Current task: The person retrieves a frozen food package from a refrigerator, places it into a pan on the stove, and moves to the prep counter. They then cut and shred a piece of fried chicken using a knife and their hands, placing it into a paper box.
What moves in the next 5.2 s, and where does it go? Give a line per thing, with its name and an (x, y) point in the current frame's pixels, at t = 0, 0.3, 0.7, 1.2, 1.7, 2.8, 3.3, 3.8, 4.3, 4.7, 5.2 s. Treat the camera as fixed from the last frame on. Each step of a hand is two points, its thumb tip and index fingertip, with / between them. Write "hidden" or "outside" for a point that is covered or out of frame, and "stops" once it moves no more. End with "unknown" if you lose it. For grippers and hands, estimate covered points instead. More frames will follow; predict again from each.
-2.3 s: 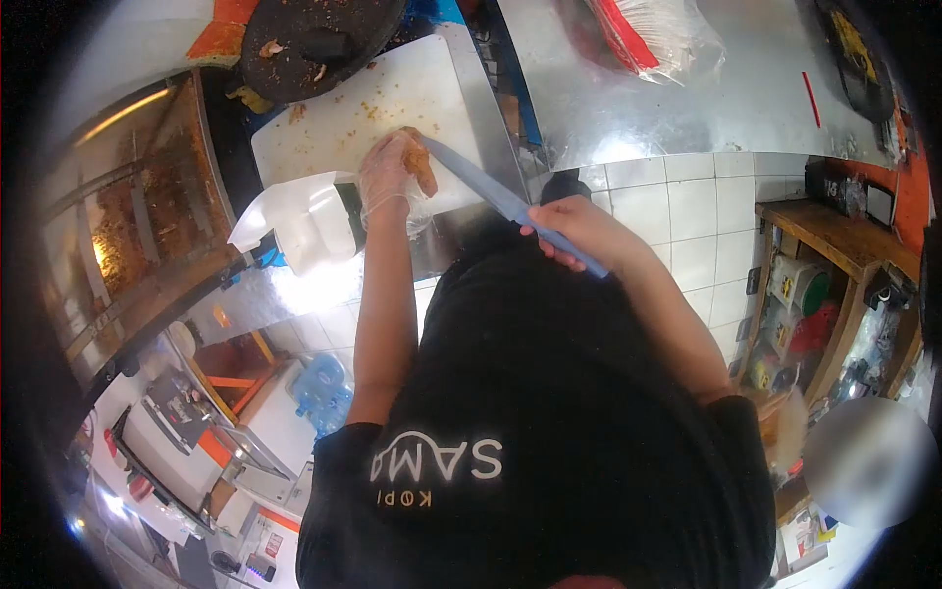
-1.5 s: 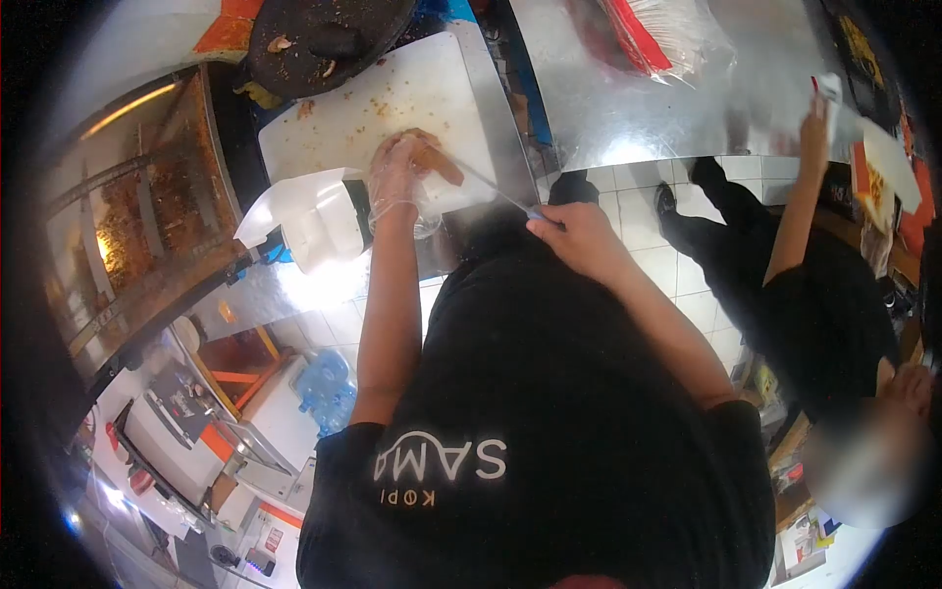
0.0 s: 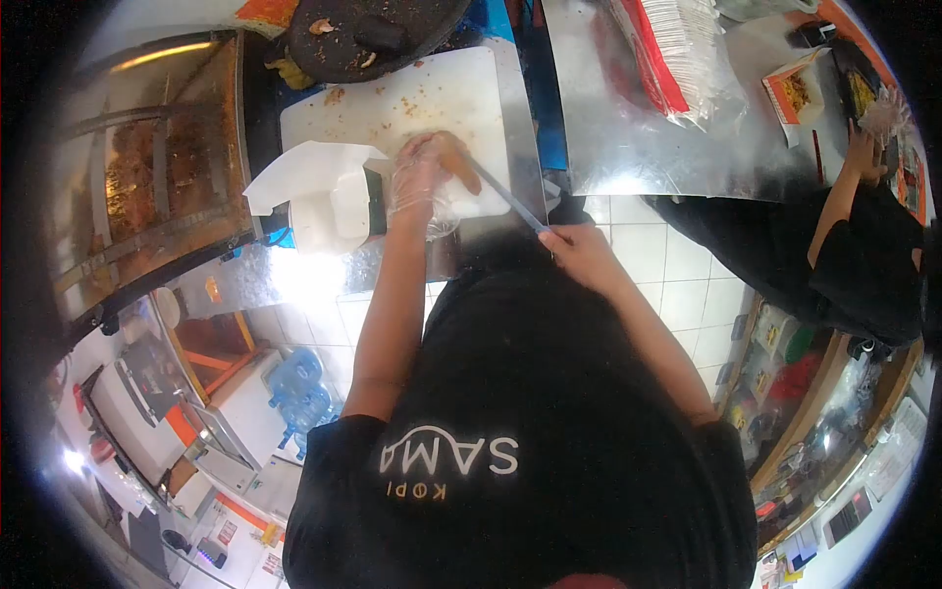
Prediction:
blue kitchen knife: (509, 200) (534, 187) (468, 122) (465, 132) (465, 129) (465, 129) (465, 129) (465, 129) (465, 129) hidden hidden
fried chicken drumstick: (456, 162) (453, 161) (449, 159) (449, 159) (429, 170) (373, 203) (378, 213) (351, 237) (229, 319) (154, 305) (144, 258)
left hand: (441, 141)/(433, 137) (433, 149)/(430, 147) (423, 271)/(433, 263) (465, 207)/(442, 189) (416, 204)/(407, 194) (364, 240)/(354, 228) (354, 240)/(349, 225) (324, 254)/(322, 244) (218, 339)/(216, 329) (147, 314)/(146, 307) (139, 284)/(140, 280)
right hand: (545, 237)/(548, 236) (566, 232)/(569, 237) (495, 168)/(496, 140) (523, 180)/(521, 157) (605, 306)/(612, 292) (565, 369)/(570, 357) (506, 338)/(512, 326) (493, 346)/(498, 334) (375, 315)/(379, 305) (267, 312)/(271, 301) (262, 323)/(269, 313)

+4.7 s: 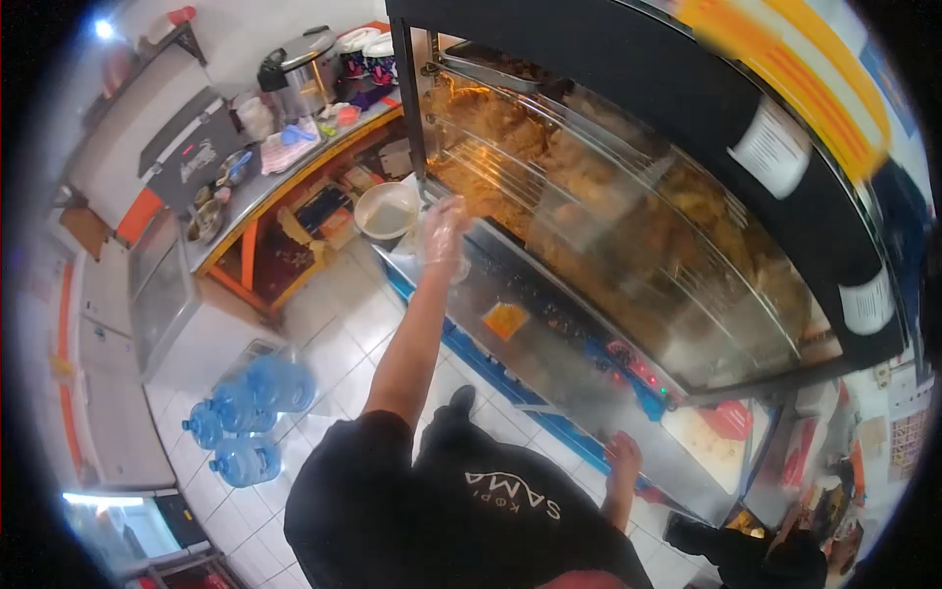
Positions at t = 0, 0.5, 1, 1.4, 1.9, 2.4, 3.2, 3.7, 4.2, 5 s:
fried chicken drumstick: (458, 215) (529, 190) (529, 190) (529, 190) (529, 190) (529, 190) (529, 190) hidden hidden hidden
smaller fried chicken piece: hidden hidden hidden hidden hidden hidden hidden (559, 338) (775, 431) (797, 374)
larger fried chicken piece: hidden hidden hidden hidden hidden hidden (472, 160) (539, 321) (793, 418) (778, 328)
left hand: (461, 209)/(463, 202) (477, 176)/(475, 173) (506, 159)/(508, 155) (511, 156)/(512, 151) (521, 147)/(522, 141) (517, 146)/(519, 139) (485, 159)/(481, 150) (551, 320)/(565, 325) (797, 419)/(790, 418) (782, 331)/(770, 332)
right hand: (618, 439)/(619, 433) (582, 433)/(582, 429) (574, 426)/(580, 421) (575, 432)/(579, 429) (581, 447)/(584, 443) (578, 454)/(580, 450) (576, 444)/(579, 440) (609, 459)/(609, 454) (728, 513)/(729, 508) (768, 389)/(782, 377)

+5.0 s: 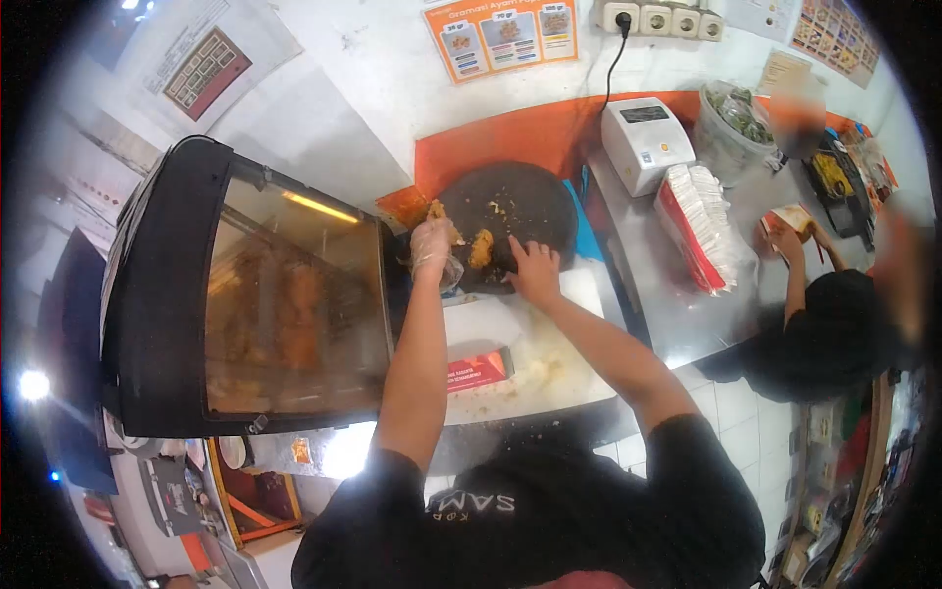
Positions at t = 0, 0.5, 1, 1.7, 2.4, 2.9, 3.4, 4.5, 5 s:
larger fried chicken piece: (442, 221) (523, 208) (462, 205) stops
black stone pestle: (505, 253) (578, 234) (525, 212) (506, 193) (510, 205) (504, 187) (494, 203) (509, 202) (507, 229)
left hand: (445, 219)/(447, 230) (513, 210)/(515, 207) (446, 218)/(453, 214) (422, 363)/(427, 352) (422, 385)/(422, 378) (423, 383)/(424, 375) (428, 381)/(429, 374) (421, 393)/(427, 381) (418, 396)/(421, 384)
right hand: (513, 275)/(517, 243) (566, 216)/(572, 222) (505, 195)/(521, 178) (477, 195)/(486, 175) (481, 213)/(492, 192) (479, 192)/(488, 175) (469, 201)/(479, 183) (483, 217)/(492, 197) (485, 236)/(492, 219)

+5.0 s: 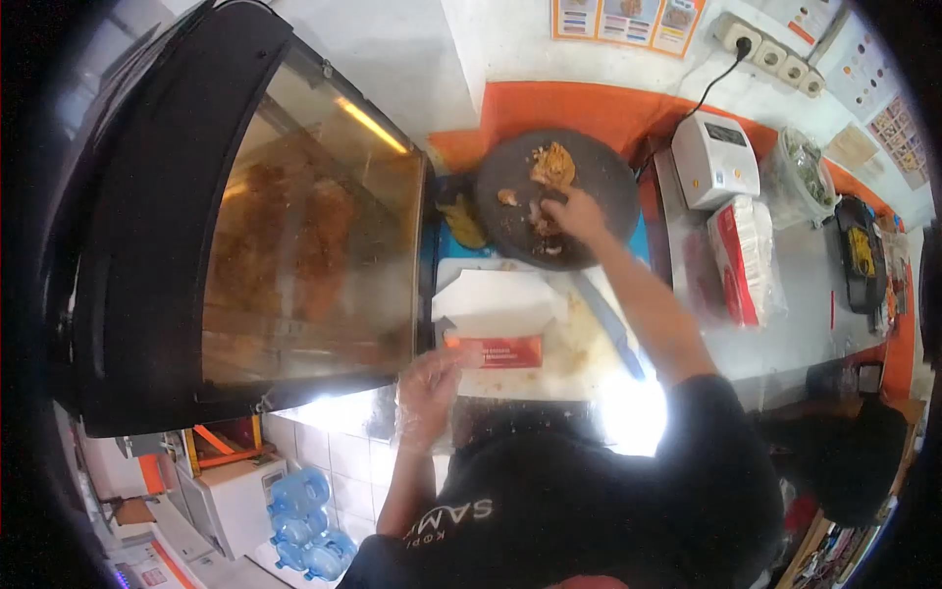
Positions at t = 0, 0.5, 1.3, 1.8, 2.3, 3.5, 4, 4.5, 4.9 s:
red and white paper box: (496, 324) (496, 324) (496, 324) (496, 324) (496, 324) (522, 386) (537, 375) (513, 368) (513, 368)
smaller fried chicken piece: (543, 221) (543, 221) (543, 221) (576, 206) (580, 215) (547, 373) stops
black stone pestle: (555, 200) (572, 185) (569, 202) (598, 233) stops
left hand: (458, 374)/(464, 360) (487, 342)/(495, 330) (525, 256)/(537, 242) (581, 235)/(575, 172) (584, 229)/(586, 196) (532, 372)/(527, 360) (555, 369)/(560, 355) (583, 181)/(573, 132) (570, 183)/(574, 156)
right hand: (551, 206)/(559, 190) (561, 191)/(576, 174) (566, 209)/(576, 191) (611, 226)/(625, 203) (607, 240)/(627, 215) (603, 358)/(605, 344) (567, 379)/(572, 368) (612, 377)/(614, 367) (617, 371)/(617, 364)

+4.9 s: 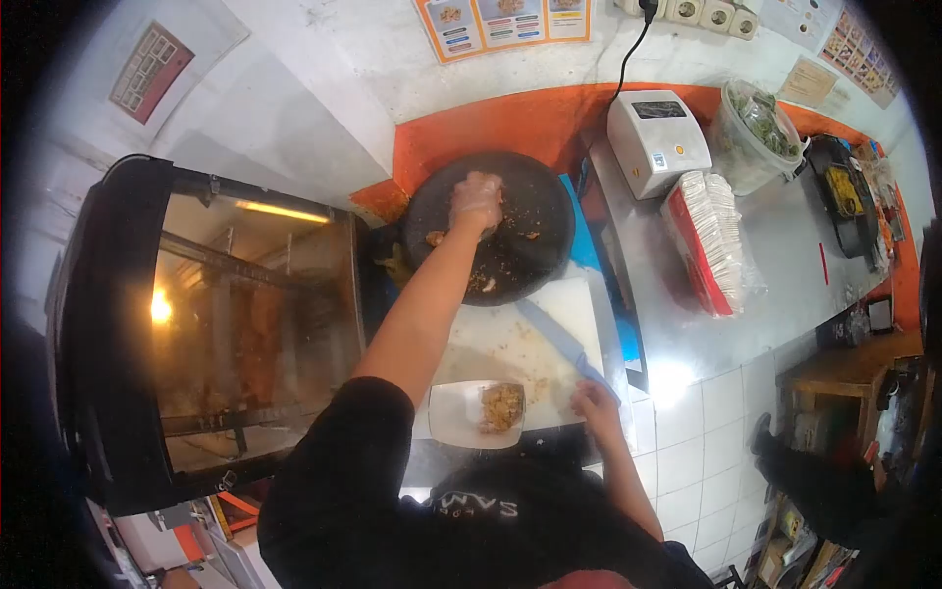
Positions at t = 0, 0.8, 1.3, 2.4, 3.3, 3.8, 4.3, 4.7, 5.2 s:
larger fried chicken piece: (480, 188) (429, 401) (477, 410) (455, 425) stops
sliding glass warmer door: hidden hidden hidden hidden (210, 418) (207, 401) (186, 401) (185, 409) (185, 409)
left hand: (492, 210)/(493, 180) (400, 441)/(417, 378) (460, 431)/(463, 389) (451, 515)/(451, 462) (290, 488)/(288, 475) (221, 427)/(215, 426) (189, 431)/(193, 428) (238, 452)/(227, 446) (279, 456)/(267, 448)
right hand: (576, 396)/(578, 386) (590, 407)/(590, 397) (583, 418)/(581, 407) (459, 458)/(449, 445) (394, 338)/(401, 328) (404, 372)/(414, 349) (432, 505)/(440, 491) (420, 512)/(427, 500) (397, 512)/(401, 499)

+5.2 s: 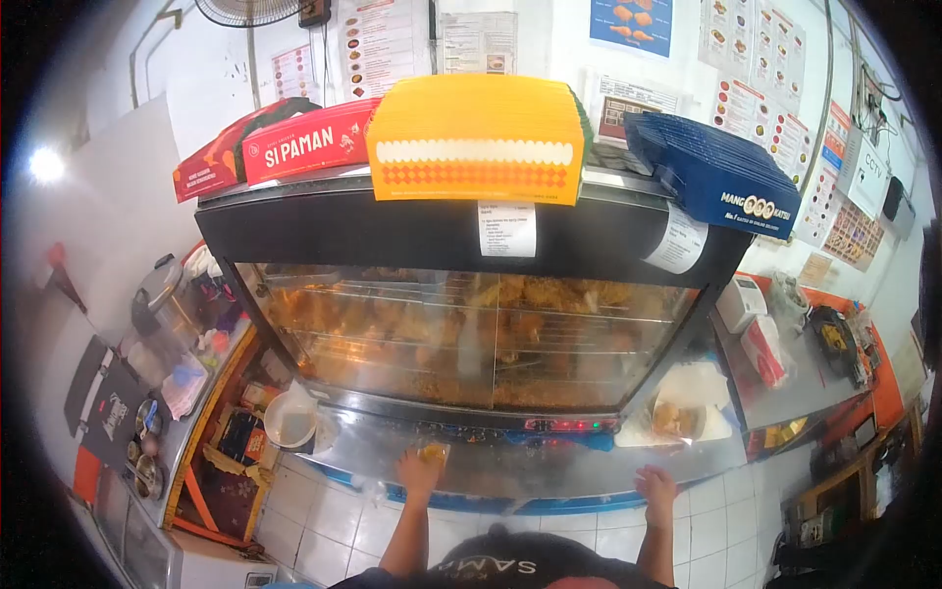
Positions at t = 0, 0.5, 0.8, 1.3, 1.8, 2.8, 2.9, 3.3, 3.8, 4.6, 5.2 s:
orange sauce packet: (434, 454) (439, 461) (418, 458) (309, 525) (212, 514) (125, 472) (125, 472) hidden hidden hidden hidden
left hand: (435, 458)/(414, 446) (422, 458)/(421, 454) (405, 461)/(405, 457) (308, 526)/(305, 521) (210, 515)/(209, 513) (148, 501)/(152, 503) (145, 498)/(149, 501) (146, 490)/(150, 491) (331, 520)/(333, 514) (434, 574)/(435, 569) (597, 554)/(591, 555)
right hand: (649, 473)/(646, 467) (638, 487)/(635, 484) (621, 497)/(620, 491) (551, 513)/(551, 501) (501, 574)/(509, 567) (310, 517)/(322, 515) (308, 517)/(320, 516) (308, 533)/(316, 532) outside unknown

